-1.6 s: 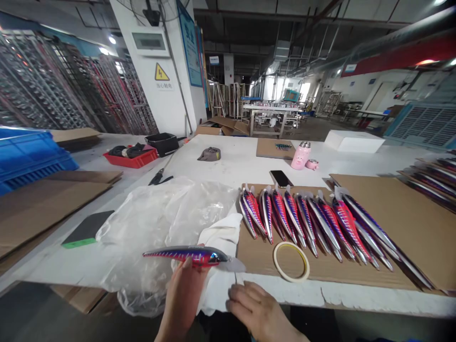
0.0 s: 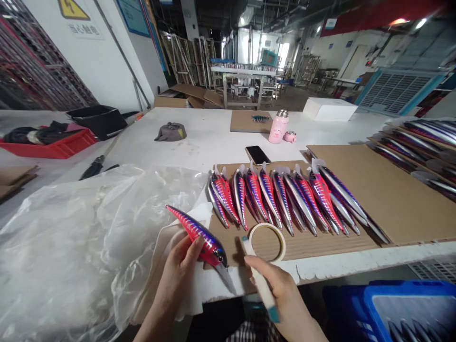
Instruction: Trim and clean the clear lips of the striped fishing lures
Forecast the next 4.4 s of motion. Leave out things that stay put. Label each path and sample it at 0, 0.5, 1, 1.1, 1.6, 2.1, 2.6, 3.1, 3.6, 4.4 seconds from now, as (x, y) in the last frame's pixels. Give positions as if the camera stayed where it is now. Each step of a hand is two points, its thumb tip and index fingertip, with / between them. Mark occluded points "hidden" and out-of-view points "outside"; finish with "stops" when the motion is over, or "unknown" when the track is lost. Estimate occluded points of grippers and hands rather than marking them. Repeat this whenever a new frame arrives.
tape-wrapped teal craft knife: (259, 279) (263, 252) (282, 297) (284, 294) (263, 289) (264, 290) (263, 290) (269, 281) (264, 281) (263, 289)
right hand: (256, 282)/(244, 261) (259, 265)/(267, 235) (259, 288)/(255, 287) (257, 285)/(252, 280) (244, 284)/(235, 280) (245, 286)/(234, 282) (246, 282)/(235, 280) (245, 282)/(237, 277) (241, 279)/(236, 271) (241, 282)/(236, 284)

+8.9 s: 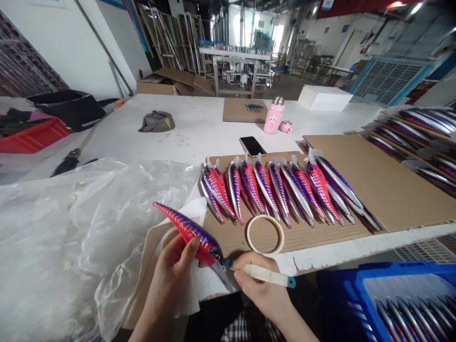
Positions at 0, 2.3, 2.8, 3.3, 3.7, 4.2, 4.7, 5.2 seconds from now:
red and purple striped fishing lure: (193, 236) (283, 325) (269, 324) (281, 335) (283, 337) (276, 335) (282, 341) outside
tape-wrapped teal craft knife: (261, 273) (216, 239) stops
right hand: (237, 273)/(235, 274) outside/(268, 291) outside/(260, 293) outside/(261, 301) outside/(266, 302) outside/(265, 304) outside/(266, 303) outside/(269, 312)

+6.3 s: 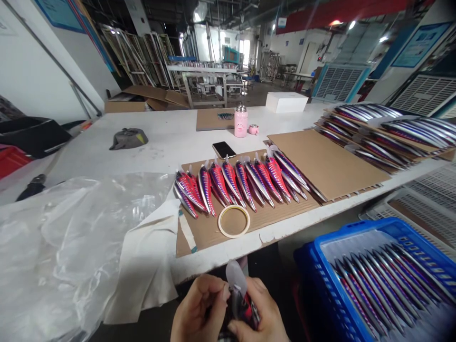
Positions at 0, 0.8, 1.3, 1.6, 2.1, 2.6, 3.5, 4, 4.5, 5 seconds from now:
left hand: (229, 291)/(223, 295) (224, 287)/(221, 292) (224, 282)/(226, 291) (219, 284)/(220, 282) (225, 287)/(220, 285) (223, 286)/(220, 282) (220, 290)/(222, 293) (222, 290)/(217, 303) (225, 291)/(217, 303) (226, 292)/(217, 305)
right hand: (240, 327)/(230, 283) (239, 329)/(230, 280) (241, 328)/(232, 276) (240, 324)/(233, 276) (240, 327)/(232, 278) (237, 332)/(232, 280) (240, 337)/(229, 282) (238, 335)/(230, 285) (240, 333)/(231, 286) (241, 331)/(231, 286)

